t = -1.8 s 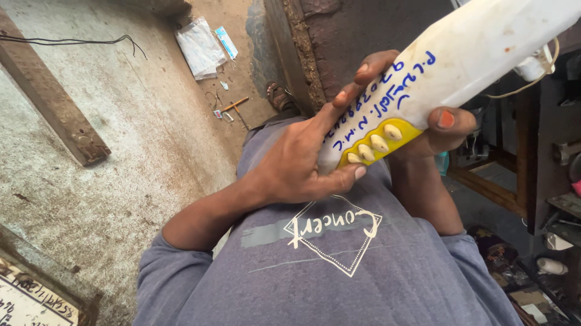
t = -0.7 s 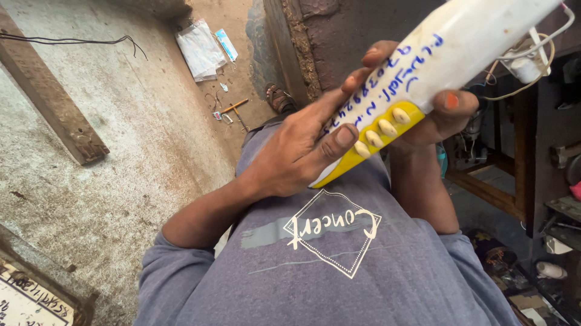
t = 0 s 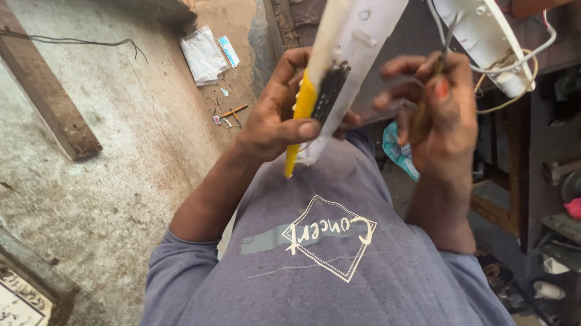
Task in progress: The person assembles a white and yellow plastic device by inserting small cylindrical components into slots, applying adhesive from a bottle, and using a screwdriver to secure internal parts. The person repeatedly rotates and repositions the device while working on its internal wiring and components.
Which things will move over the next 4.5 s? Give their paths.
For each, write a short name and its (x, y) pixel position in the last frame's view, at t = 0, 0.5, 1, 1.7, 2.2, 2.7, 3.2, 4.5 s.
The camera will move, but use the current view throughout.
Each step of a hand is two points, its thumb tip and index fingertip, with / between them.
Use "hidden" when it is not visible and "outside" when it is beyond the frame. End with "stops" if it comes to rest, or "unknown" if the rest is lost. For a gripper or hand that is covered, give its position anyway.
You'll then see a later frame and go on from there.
white and yellow plastic casing with push buttons: (345, 59) (375, 54) (429, 33) (432, 29) (464, 30) (460, 35) (464, 31) (458, 46)
small screwdriver with translucent yellow handle: (433, 86) (435, 127) (468, 104) (469, 74) (496, 77) (473, 62) (454, 65) (491, 92)
left hand: (319, 129)/(323, 58) (340, 145)/(350, 71) (394, 119)/(386, 67) (413, 106)/(392, 58) (414, 75)/(426, 58) (412, 63)/(427, 62) (408, 65)/(425, 69) (434, 94)/(418, 66)
right hand: (439, 86)/(420, 66) (421, 131)/(432, 102) (480, 117)/(467, 94) (502, 92)/(488, 60) (462, 67)/(496, 29) (461, 62)/(493, 12) (451, 67)/(467, 38) (489, 114)/(512, 85)

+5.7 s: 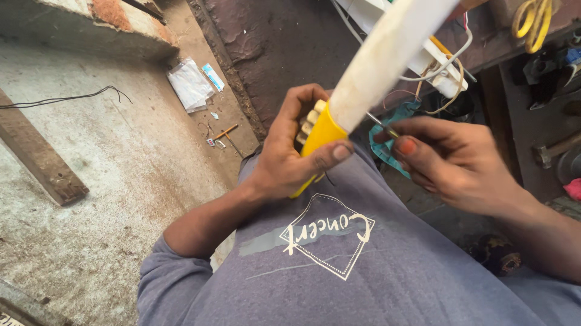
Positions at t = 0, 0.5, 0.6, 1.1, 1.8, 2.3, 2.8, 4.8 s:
white and yellow plastic casing with push buttons: (375, 71) (439, 68) (429, 77) (416, 83) (407, 85) (395, 86) (366, 70) (307, 108)
left hand: (344, 153)/(328, 102) (355, 177)/(335, 103) (355, 182)/(324, 99) (350, 183)/(316, 118) (341, 181)/(317, 121) (334, 179)/(316, 130) (329, 166)/(303, 87) (300, 129)/(304, 111)
right hand: (405, 149)/(387, 138) (420, 130)/(418, 56) (414, 131)/(411, 55) (417, 124)/(403, 61) (412, 117)/(393, 65) (405, 109)/(387, 65) (380, 100)/(378, 51) unknown

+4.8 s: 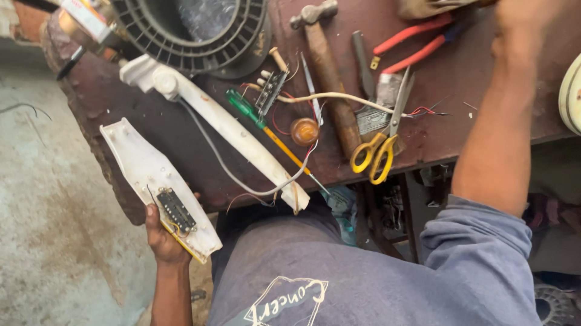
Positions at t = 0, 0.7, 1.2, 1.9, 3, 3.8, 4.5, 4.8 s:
white and yellow plastic casing with push buttons: (160, 188) (155, 186) (156, 176) (152, 165) (139, 181) hidden hidden hidden
small screwdriver with translucent yellow handle: hidden hidden hidden hidden (275, 322) outside hidden hidden
left hand: (147, 208)/(171, 184) (140, 199)/(170, 181) (142, 186)/(167, 168) (139, 187)/(132, 171) (250, 270)/(254, 257) (356, 318)/(355, 301) outside outside

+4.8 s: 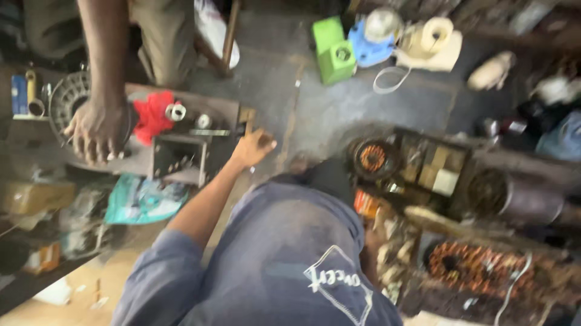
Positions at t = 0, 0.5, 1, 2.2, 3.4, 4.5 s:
left hand: (275, 146)/(270, 140) (325, 96)/(316, 92) outside outside outside outside
right hand: (369, 207)/(359, 219) (420, 104)/(415, 118) (462, 22)/(454, 33) (529, 7)/(517, 21) outside outside

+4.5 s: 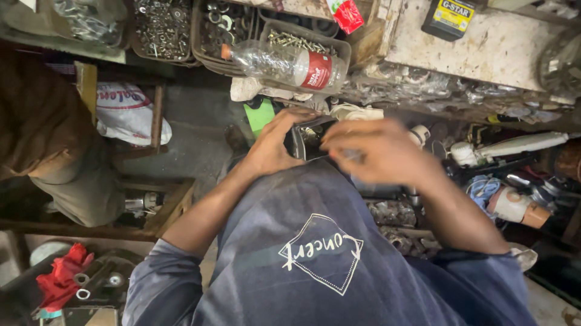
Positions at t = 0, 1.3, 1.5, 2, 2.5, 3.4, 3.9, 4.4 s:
small black parts box: (313, 140) (327, 136) (326, 138) (326, 136) (332, 136) (321, 138) (329, 136) (316, 139)
black box lid with yellow G-STAR label: (449, 18) (449, 18) (449, 18) (449, 18) (449, 18) (449, 18) (456, 26) (354, 131)
left hand: (314, 159)/(313, 117) (322, 155)/(323, 116) (322, 158)/(321, 118) (322, 156)/(325, 118) (327, 157)/(329, 116) (324, 157)/(315, 117) (330, 154)/(320, 113) (329, 159)/(321, 113)
right hand: (347, 148)/(338, 139) (372, 128)/(371, 117) (454, 66)/(453, 60) (345, 172)/(337, 154) (340, 159)/(340, 148) (459, 64)/(467, 59) (436, 26)/(464, 26) (369, 153)/(379, 105)

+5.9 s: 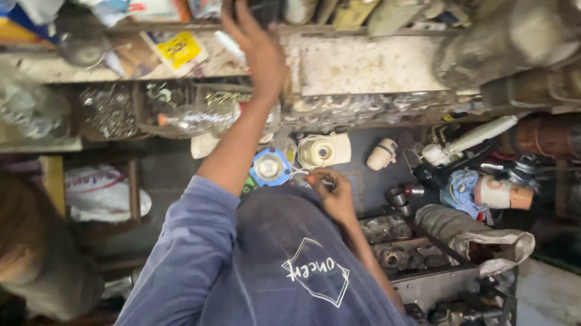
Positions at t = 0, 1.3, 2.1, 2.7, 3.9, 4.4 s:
left hand: (274, 28)/(234, 0) (230, 230)/(216, 222) (199, 283)/(189, 281) (143, 301)/(174, 278) outside outside
right hand: (314, 177)/(313, 171) (375, 101)/(370, 86) (364, 111)/(360, 109) outside outside outside

